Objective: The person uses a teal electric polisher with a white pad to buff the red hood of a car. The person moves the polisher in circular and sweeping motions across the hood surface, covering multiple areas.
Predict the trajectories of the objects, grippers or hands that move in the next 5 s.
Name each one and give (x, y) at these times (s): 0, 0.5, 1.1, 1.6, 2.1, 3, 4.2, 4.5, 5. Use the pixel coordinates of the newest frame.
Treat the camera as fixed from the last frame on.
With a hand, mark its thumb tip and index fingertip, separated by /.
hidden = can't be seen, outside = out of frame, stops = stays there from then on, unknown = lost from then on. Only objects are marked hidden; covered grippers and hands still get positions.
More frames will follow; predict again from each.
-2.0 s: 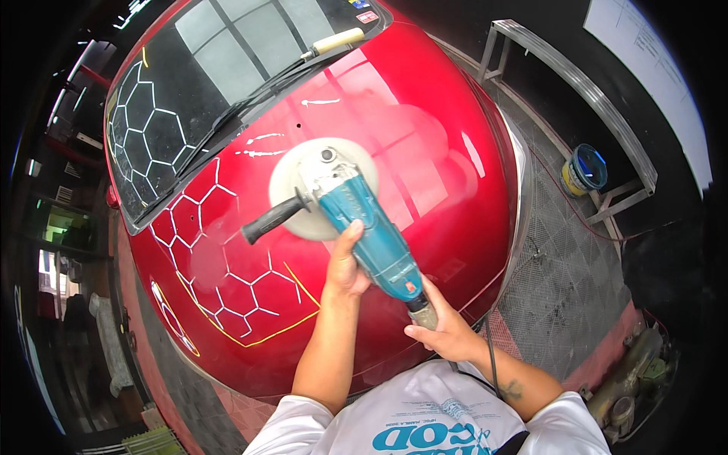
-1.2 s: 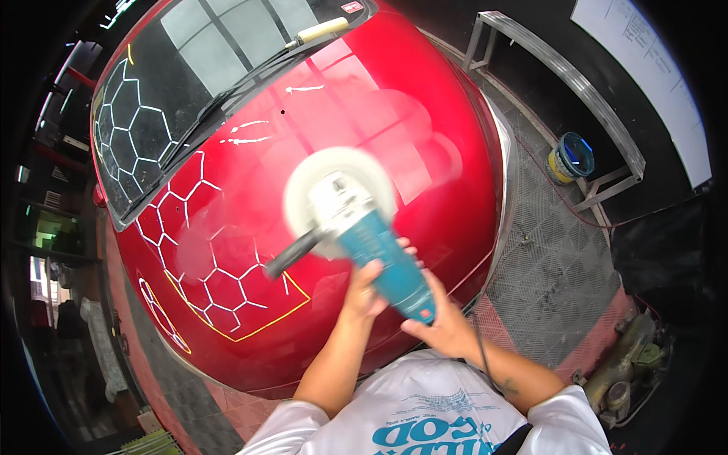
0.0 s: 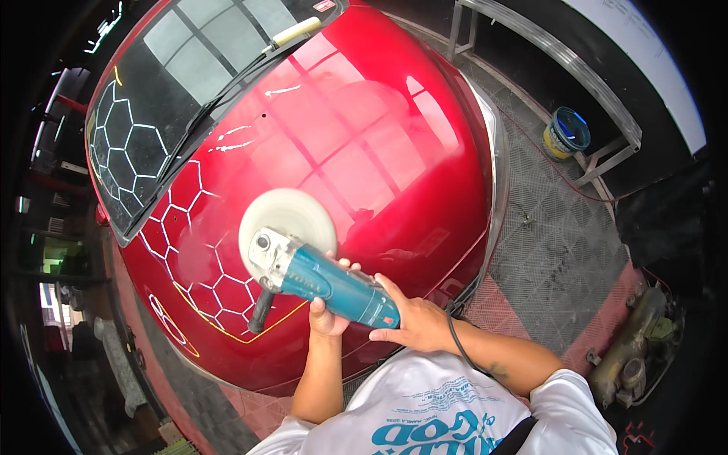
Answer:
teal electric polisher with white pad: (305, 271) (441, 190) (299, 285) (388, 194) (379, 183) (441, 206) (314, 220) (380, 155) (390, 145)
left hand: (320, 301)/(334, 252) (460, 213)/(462, 200) (320, 314)/(328, 265) (409, 214)/(422, 195) (395, 203)/(408, 193) (459, 229)/(466, 217) (322, 243)/(348, 213) (392, 172)/(412, 172) (406, 163)/(416, 165)
right hand: (373, 337)/(384, 274) (469, 274)/(477, 251) (373, 340)/(384, 284) (446, 274)/(459, 235) (429, 271)/(441, 232) (480, 285)/(487, 254) (396, 321)/(403, 264) (430, 274)/(441, 233) (439, 271)/(437, 239)

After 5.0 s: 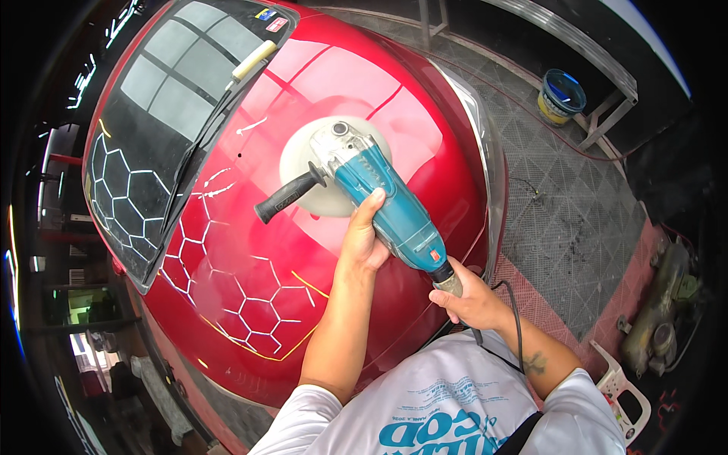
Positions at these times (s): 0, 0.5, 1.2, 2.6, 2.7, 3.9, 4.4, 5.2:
teal electric polisher with white pad: (361, 173) (354, 189) (319, 268) (411, 166) (413, 170) (342, 270) (346, 122) (349, 230)
left hand: (379, 190)/(393, 186) (375, 204)/(388, 198) (340, 295)/(350, 249) (433, 181)/(439, 166) (435, 186)/(441, 170) (366, 290)/(368, 245) (367, 129)/(383, 125) (371, 250)/(377, 235)
right hand: (429, 296)/(429, 257) (434, 305)/(432, 265) (433, 338)/(427, 282) (493, 239)/(498, 189) (493, 245)/(498, 194) (443, 312)/(438, 256) (431, 195)/(435, 175) (438, 313)/(442, 277)

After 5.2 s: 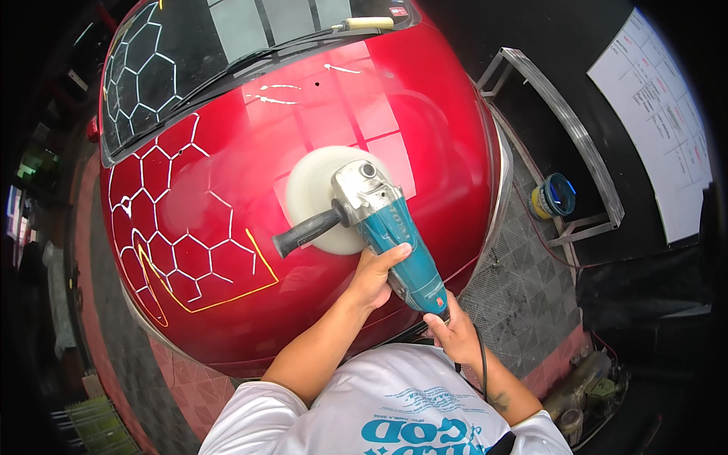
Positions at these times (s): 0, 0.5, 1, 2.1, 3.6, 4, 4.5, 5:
teal electric polisher with white pad: (383, 220) (281, 257) (458, 210) (300, 249) (363, 229) (458, 207) (415, 230) (269, 288)
left hand: (407, 245)/(407, 236) (296, 285)/(316, 250) (474, 236)/(474, 233) (307, 279)/(327, 240) (365, 251)/(374, 227) (471, 249)/(444, 249) (360, 246)/(349, 238) (236, 311)/(227, 308)
right hand: (424, 318)/(431, 292) (365, 341)/(370, 302) (464, 304)/(463, 303) (379, 332)/(383, 302) (429, 310)/(417, 292) (490, 295)/(484, 282) (461, 315)/(460, 296) (348, 362)/(354, 332)

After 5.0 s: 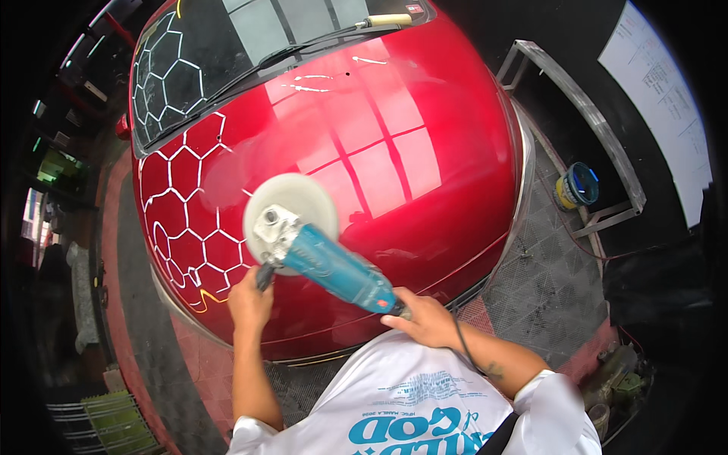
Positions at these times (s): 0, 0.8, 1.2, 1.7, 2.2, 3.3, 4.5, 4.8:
teal electric polisher with white pad: (306, 248) (468, 165) (459, 172) (430, 188) (381, 207) (444, 142) (333, 209) (444, 177)
left hand: (270, 274)/(262, 272) (435, 161)/(422, 154) (425, 164)/(409, 156) (395, 186)/(382, 173) (342, 219)/(329, 209) (414, 133)/(401, 127) (303, 231)/(295, 218) (404, 184)/(391, 168)
right hand: (384, 321)/(390, 293) (495, 256)/(511, 233) (489, 261)/(502, 234) (467, 281)/(481, 249) (441, 295)/(455, 255) (478, 237)/(488, 214) (420, 284)/(423, 238) (488, 258)/(499, 230)

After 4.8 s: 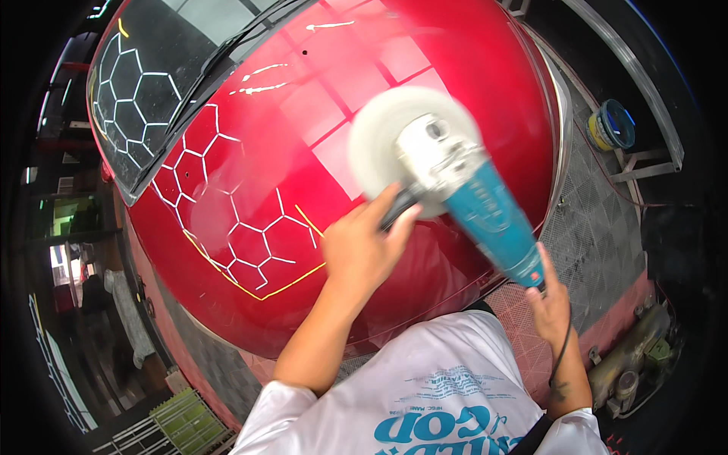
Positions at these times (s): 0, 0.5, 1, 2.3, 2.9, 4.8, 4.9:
teal electric polisher with white pad: (466, 187) (498, 169) (368, 217) (459, 256) (295, 256) (426, 280) (499, 228)
left hand: (412, 214)/(391, 190) (447, 185)/(428, 159) (317, 251)/(298, 231) (405, 288)/(396, 263) (266, 286)/(258, 269) (403, 293)/(396, 272) (462, 247)/(449, 227)
right hand: (524, 289)/(540, 243) (553, 277)/(558, 245) (463, 315)/(475, 257) (510, 335)/(518, 287) (411, 338)/(419, 277) (504, 336)/(515, 292) (536, 309)/(548, 273)

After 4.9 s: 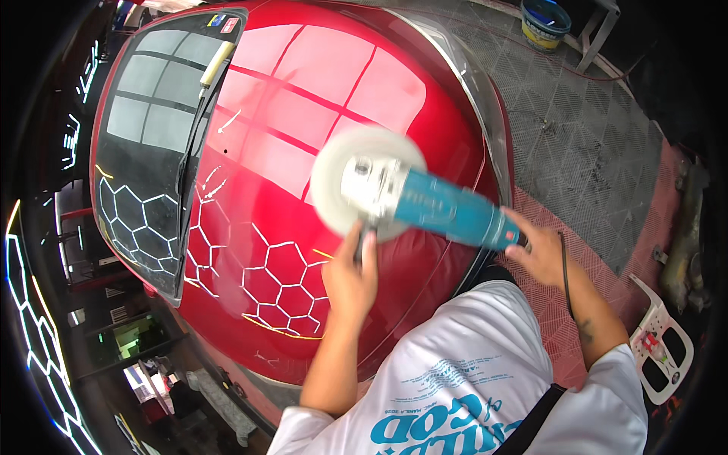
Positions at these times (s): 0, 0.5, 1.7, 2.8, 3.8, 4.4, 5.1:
teal electric polisher with white pad: (409, 197) (447, 177) (439, 267) (303, 336) (383, 346) (339, 355) (399, 345)
left hand: (371, 232)/(362, 221) (406, 204)/(386, 193) (397, 298)/(385, 281) (293, 351)/(288, 342) (358, 377)/(348, 366) (326, 373)/(319, 364) (371, 370)/(366, 366)
right hand: (507, 251)/(505, 208) (527, 253)/(525, 218) (497, 320)/(504, 287) (386, 369)/(382, 323) (449, 373)/(452, 341) (417, 380)/(415, 348) (454, 375)/(461, 336)

